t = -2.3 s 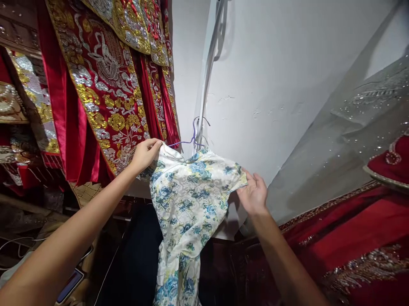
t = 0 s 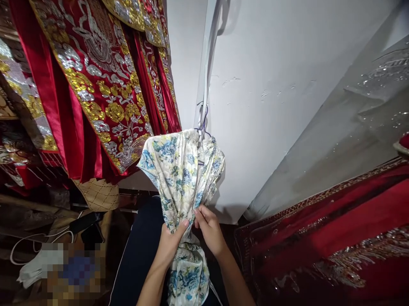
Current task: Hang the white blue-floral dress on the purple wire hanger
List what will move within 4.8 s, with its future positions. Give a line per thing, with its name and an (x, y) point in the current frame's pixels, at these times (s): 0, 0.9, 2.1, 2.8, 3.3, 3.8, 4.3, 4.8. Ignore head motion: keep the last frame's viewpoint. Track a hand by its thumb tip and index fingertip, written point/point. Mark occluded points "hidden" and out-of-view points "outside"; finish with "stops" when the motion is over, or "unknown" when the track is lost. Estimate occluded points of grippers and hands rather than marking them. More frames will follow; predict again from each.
white blue-floral dress: (185, 204) (188, 205) (192, 199) (201, 205) (199, 204) (189, 200) (193, 221) (195, 238)
left hand: (188, 222)/(186, 212) (187, 220)/(182, 212) (196, 235)/(195, 242) (207, 147)/(209, 152) (200, 140)/(200, 146) (153, 128)/(156, 131) (163, 200)/(161, 198) (193, 205)/(188, 184)
right hand: (194, 212)/(197, 223) (204, 216)/(201, 219) (219, 147)/(221, 147) (217, 153)/(212, 156) (205, 151)/(205, 153) (198, 168)/(201, 178) (192, 224)/(194, 240) (213, 200)/(189, 204)

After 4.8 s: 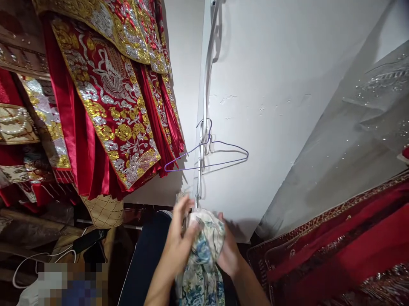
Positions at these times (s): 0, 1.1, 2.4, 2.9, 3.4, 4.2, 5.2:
white blue-floral dress: (201, 259) (201, 245) (208, 227) (221, 221) (205, 219) (205, 227) (192, 210)
purple wire hanger: (208, 153) (208, 153) (213, 156) (213, 147) (208, 149) (196, 147) (197, 146)
left hand: (197, 222)/(192, 199) (170, 251)/(158, 246) (176, 162)/(186, 155) (180, 157)/(179, 150) (172, 160)/(174, 162) (195, 156)/(194, 150) unknown
right hand: (218, 216)/(194, 221) (212, 182)/(211, 182) (257, 182)/(272, 159) (280, 158)/(264, 167) unknown

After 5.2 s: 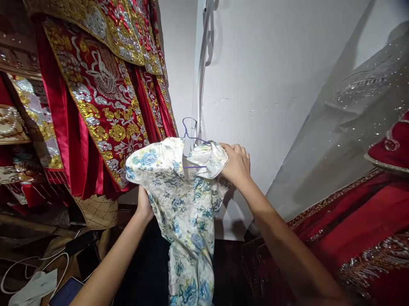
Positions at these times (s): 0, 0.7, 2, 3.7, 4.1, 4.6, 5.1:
white blue-floral dress: (185, 208) (188, 225) (193, 224) (200, 241) (201, 257) (188, 229) (193, 231)
purple wire hanger: (189, 146) (192, 156) stops
right hand: (216, 158)/(218, 146) (204, 198)/(214, 177) (202, 171)/(197, 178) (201, 227)/(188, 221) (225, 229)/(225, 226) (204, 169)/(199, 168) (220, 181)/(225, 189)

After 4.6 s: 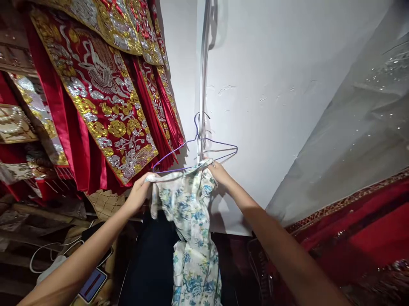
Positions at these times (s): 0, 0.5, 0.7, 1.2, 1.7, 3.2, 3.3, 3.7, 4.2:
white blue-floral dress: (192, 225) (196, 228) (193, 231) (207, 220) (198, 216) (201, 226) (192, 238) (143, 247) (190, 205)
purple wire hanger: (197, 150) (197, 150) (209, 154) (200, 145) (195, 144) (158, 155) (156, 161) (148, 170) (216, 145)
left hand: (155, 180)/(160, 182) (164, 157)/(168, 163) (180, 149)/(180, 148) (157, 147)/(159, 145) (163, 154)/(164, 158) (169, 149)/(170, 155) (166, 151)/(168, 158) (160, 145)/(174, 161) (148, 175)/(167, 174)
right hand: (209, 163)/(204, 163) (225, 176)/(231, 185) (223, 186)/(214, 178) (258, 166)/(254, 166) (236, 170)/(222, 170) (224, 183)/(217, 191) (215, 224)/(206, 230) (196, 201)/(197, 169) (241, 173)/(246, 148)

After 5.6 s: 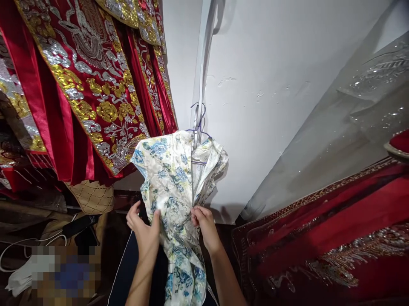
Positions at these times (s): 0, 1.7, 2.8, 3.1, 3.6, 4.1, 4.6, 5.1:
white blue-floral dress: (179, 208) (193, 221) (200, 227) (186, 221) (189, 215) (190, 219) (192, 220) (181, 219)
purple wire hanger: (198, 136) (198, 136) (198, 136) (198, 136) (211, 143) (208, 143) (209, 143) (205, 144)
left hand: (162, 210)/(148, 200) (156, 194)/(159, 196) (189, 200)/(178, 204) (158, 187)/(152, 189) (173, 153)/(175, 141) (153, 170)/(148, 165) (141, 157)/(147, 155) (144, 147)/(143, 148)
right hand: (191, 208)/(193, 219) (200, 210)/(202, 227) (232, 173)/(231, 173) (206, 165)/(200, 161) (228, 170)/(223, 168) (224, 168)/(223, 169) (222, 172)/(223, 172) (215, 172)/(214, 172)

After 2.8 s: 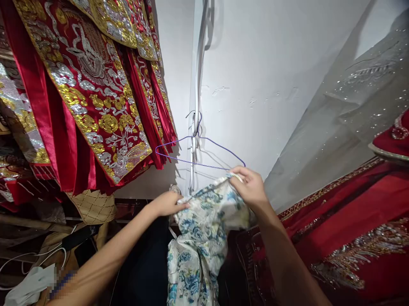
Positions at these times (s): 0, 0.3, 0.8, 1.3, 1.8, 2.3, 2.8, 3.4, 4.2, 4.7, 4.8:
white blue-floral dress: (201, 234) (187, 228) (190, 221) (191, 225) (193, 227) (182, 225) (177, 224) (199, 209) (197, 205) (205, 199) (209, 198)
purple wire hanger: (197, 149) (197, 149) (208, 149) (206, 149) (207, 149) (203, 150) (202, 151) (198, 140) (197, 141) (212, 126) (222, 123)
left hand: (190, 207)/(179, 211) (159, 194)/(153, 197) (172, 160)/(174, 148) (153, 177)/(148, 173) (142, 164)/(147, 163) (144, 155)/(143, 156) (163, 147)/(167, 141) (155, 141)/(154, 140) (159, 155)/(157, 160) (162, 133)/(171, 145) unknown
right hand: (230, 178)/(230, 177) (205, 170)/(199, 167) (227, 174)/(222, 172) (222, 173)/(222, 174) (221, 176)/(222, 177) (214, 177)/(213, 177) (212, 183)/(204, 179) (251, 164)/(244, 168) (258, 161)/(240, 162) (266, 149)/(260, 149) (274, 153)/(267, 152)

